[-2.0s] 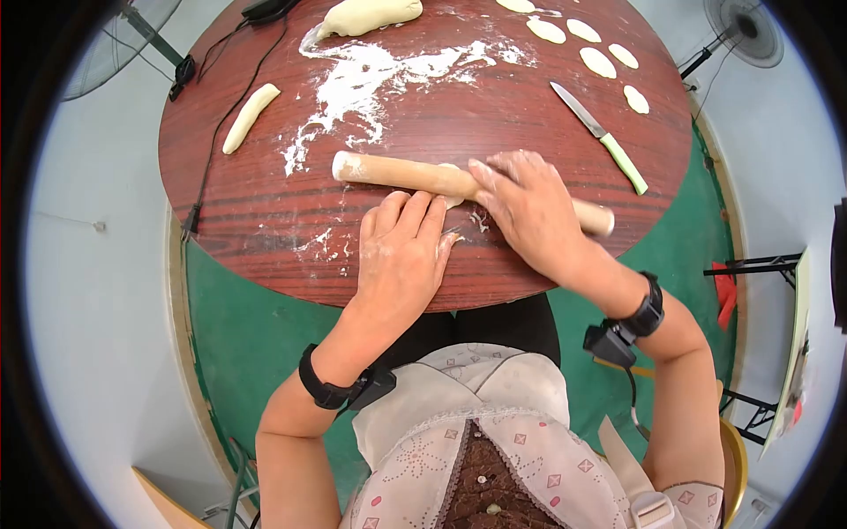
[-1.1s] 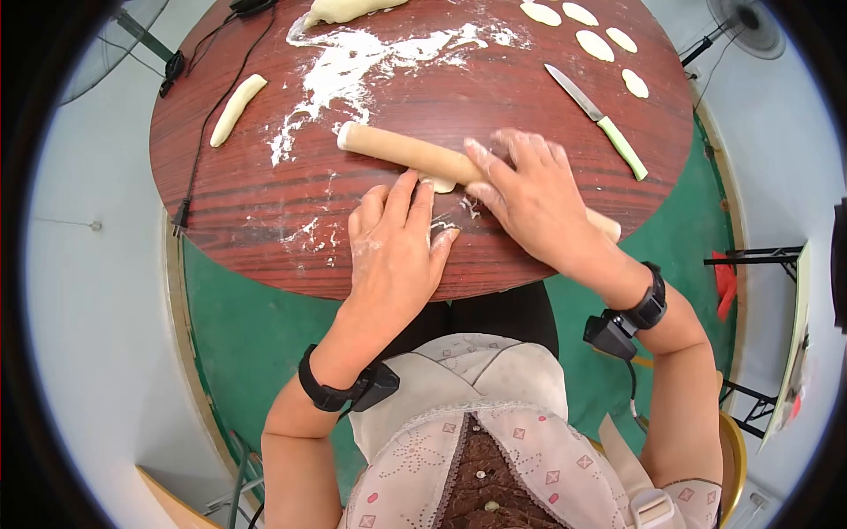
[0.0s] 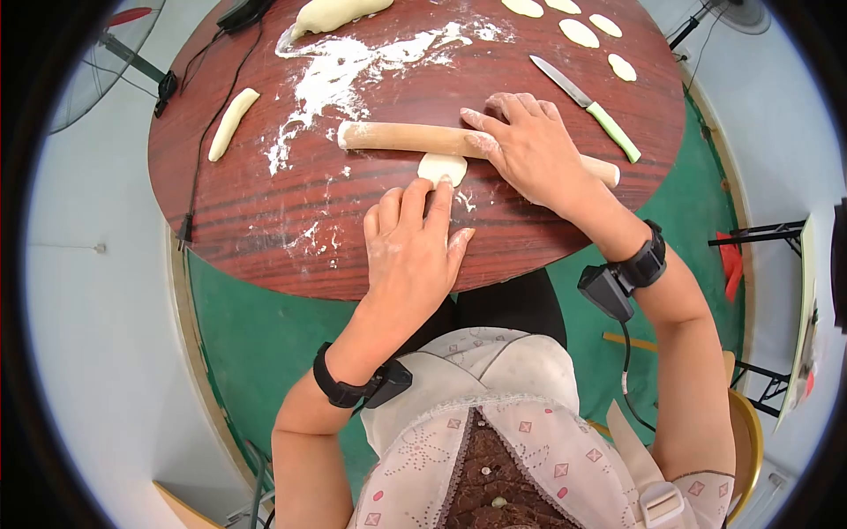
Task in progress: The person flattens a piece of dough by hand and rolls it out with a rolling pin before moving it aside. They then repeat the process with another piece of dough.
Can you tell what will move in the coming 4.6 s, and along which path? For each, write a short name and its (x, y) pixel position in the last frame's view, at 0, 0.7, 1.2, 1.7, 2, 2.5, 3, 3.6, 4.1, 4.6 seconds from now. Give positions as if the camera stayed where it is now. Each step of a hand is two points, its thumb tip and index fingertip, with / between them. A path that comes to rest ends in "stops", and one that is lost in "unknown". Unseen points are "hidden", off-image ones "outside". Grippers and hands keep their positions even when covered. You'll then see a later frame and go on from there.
wooden rolling pin: (480, 144) (498, 124) (492, 162) (512, 132) (519, 147) (534, 134) (502, 140) (480, 144) (476, 140) (495, 131)
small flat dough disc: (442, 169) (444, 173) (443, 172) (445, 170) (432, 168) (462, 187) (453, 171) (429, 158) stops
left hand: (461, 234)/(446, 189) (509, 245)/(474, 187) (445, 216)/(432, 178) (426, 187)/(431, 158) (420, 199)/(420, 170) (447, 185)/(439, 167) (449, 202)/(432, 162) (450, 221)/(427, 176) (449, 223)/(427, 178) (407, 196)/(390, 153)
right hand: (472, 143)/(472, 108) (501, 147)/(494, 99) (486, 173)/(490, 128) (498, 150)/(503, 110) (506, 163)/(511, 122) (520, 146)/(529, 112) (492, 156)/(497, 118) (470, 145)/(469, 110) (455, 158)/(468, 102) (485, 142)/(485, 99)

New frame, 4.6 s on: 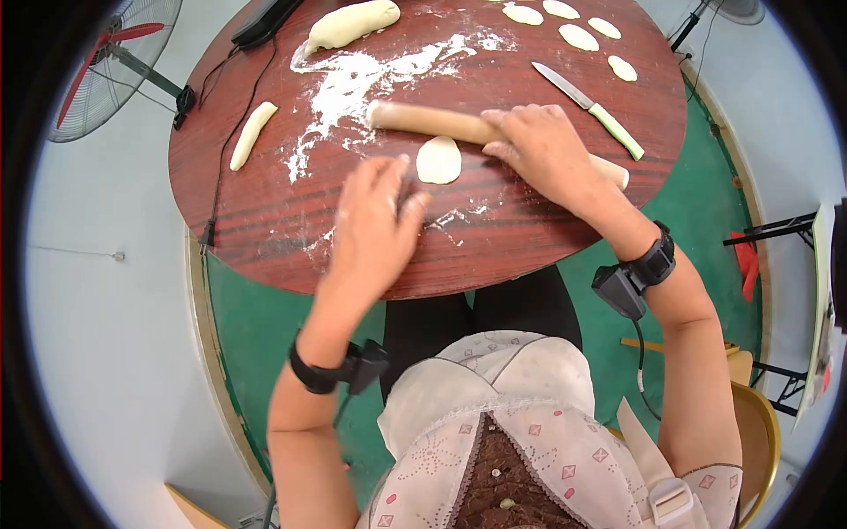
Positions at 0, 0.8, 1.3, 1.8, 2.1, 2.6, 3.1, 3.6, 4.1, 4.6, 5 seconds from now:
wooden rolling pin: (500, 135) (500, 163) (489, 168) (487, 142) (454, 162) (452, 161) (543, 120) (554, 126) (549, 123) stops
small flat dough disc: (438, 160) (456, 172) (454, 168) (446, 172) (445, 176) (445, 174) (450, 170) (448, 171) (400, 139) (364, 130) (360, 146)
left hand: (419, 198)/(403, 158) (458, 229)/(449, 185) (476, 235)/(451, 192) (506, 239)/(476, 189) (510, 247)/(475, 194) (510, 252)/(482, 198) (430, 168)/(413, 154) (437, 164)/(420, 165) (383, 120)/(375, 117) (355, 138)/(358, 132) (358, 146)/(340, 138)
right hand: (492, 147)/(489, 106) (496, 175)/(493, 136) (483, 196)/(477, 156) (485, 160)/(470, 124) (455, 167)/(438, 144) (465, 170)/(439, 143) (531, 134)/(531, 98) (538, 136)/(541, 102) (538, 138)/(540, 102) unknown

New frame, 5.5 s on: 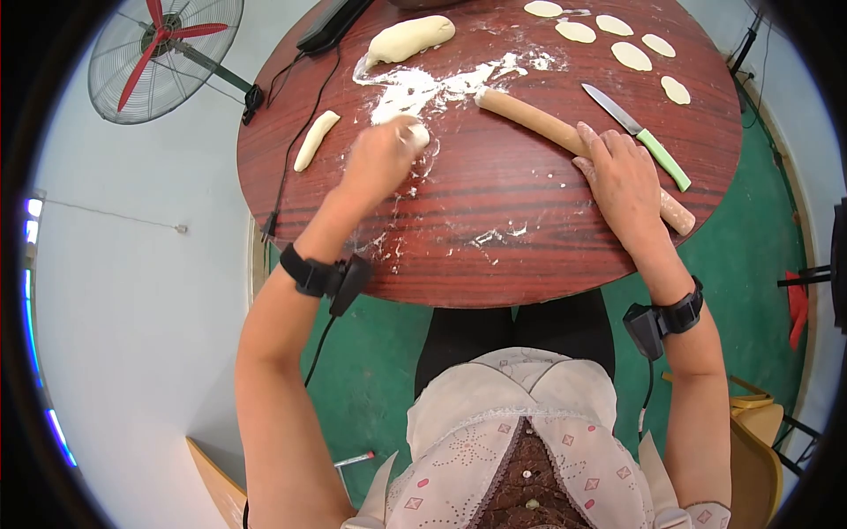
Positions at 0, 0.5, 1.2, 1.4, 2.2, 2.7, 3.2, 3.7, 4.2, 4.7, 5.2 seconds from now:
wooden rolling pin: (590, 147) (589, 147) (590, 148) (590, 149) (512, 154) (510, 146) (518, 183) (511, 180) (540, 134) (554, 152) (560, 153)
small flat dough disc: (413, 136) (420, 142) (464, 173) (467, 173) (484, 171) (485, 169) (482, 185) stops
left hand: (411, 137)/(407, 122) (446, 181)/(430, 130) (469, 219)/(442, 156) (490, 242)/(460, 175) (516, 249)/(483, 196) (511, 232)/(490, 182) (475, 242)/(465, 204) (513, 244)/(489, 199) (491, 241)/(482, 203) (530, 235)/(501, 180) (495, 233)/(483, 176)
right hand: (579, 162)/(584, 126) (580, 161)/(584, 125) (579, 162)/(584, 127) (579, 161)/(582, 128) (509, 146)/(511, 130) (510, 159)/(500, 125) (520, 198)/(504, 165) (500, 196)/(498, 147) (529, 145)/(529, 117) (534, 158)/(540, 136) (543, 157)/(548, 135)

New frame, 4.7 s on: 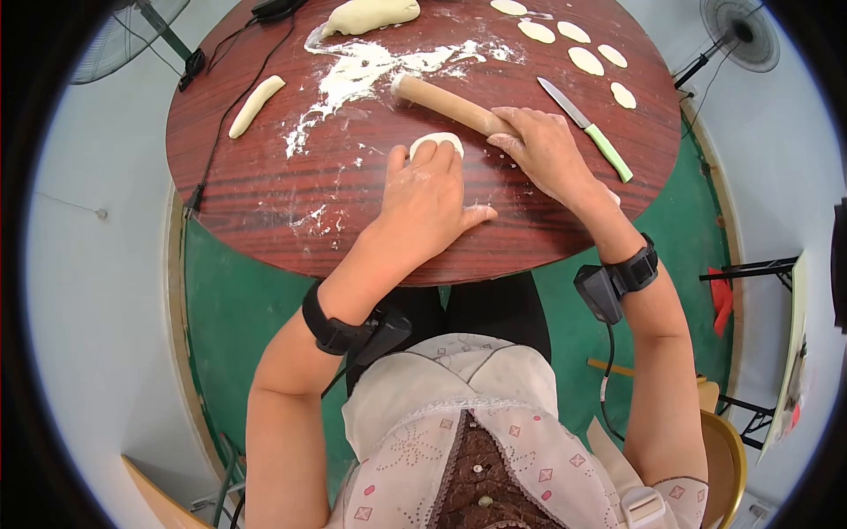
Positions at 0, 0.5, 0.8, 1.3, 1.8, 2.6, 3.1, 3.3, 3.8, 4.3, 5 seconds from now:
wooden rolling pin: (511, 134) (517, 136) (469, 159) (457, 163) (464, 140) (445, 139) (443, 163) (437, 134) (436, 123) (490, 124) (495, 133)
small flat dough disc: (437, 153) (437, 157) (436, 163) (430, 163) (422, 159) (417, 158) (408, 154) (406, 153) (405, 152) (421, 152) (412, 147)
left hand: (481, 212)/(456, 156) (445, 209)/(438, 150) (495, 253)/(457, 185) (473, 259)/(445, 198) (454, 241)/(423, 179) (459, 241)/(432, 180) (457, 242)/(434, 187) (459, 235)/(426, 179) (453, 229)/(419, 173) (417, 214)/(424, 164) (453, 202)/(430, 147)
right hand: (491, 137)/(497, 118) (500, 137)/(505, 118) (469, 168)/(457, 140) (462, 174)/(453, 146) (458, 153)/(456, 119) (442, 150)/(439, 113) (440, 172)/(436, 145) (427, 115)/(428, 108) (426, 110)/(433, 81) (484, 134)/(491, 109) (484, 142)/(488, 117)

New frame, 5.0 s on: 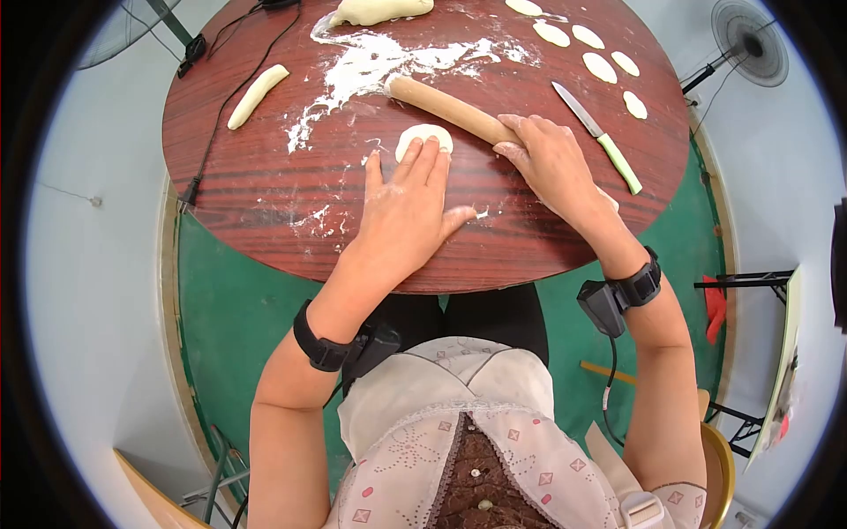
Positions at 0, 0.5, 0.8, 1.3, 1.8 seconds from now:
wooden rolling pin: (510, 138) (469, 151) (464, 122) (466, 114) (510, 129)
left hand: (463, 208)/(442, 149) (469, 250)/(459, 178) (462, 255)/(459, 186) (462, 227)/(449, 166) (435, 171)/(431, 168)
right hand: (498, 147)/(503, 120) (475, 166)/(459, 133) (467, 114)/(469, 101) (462, 109)/(469, 81) (493, 137)/(508, 122)

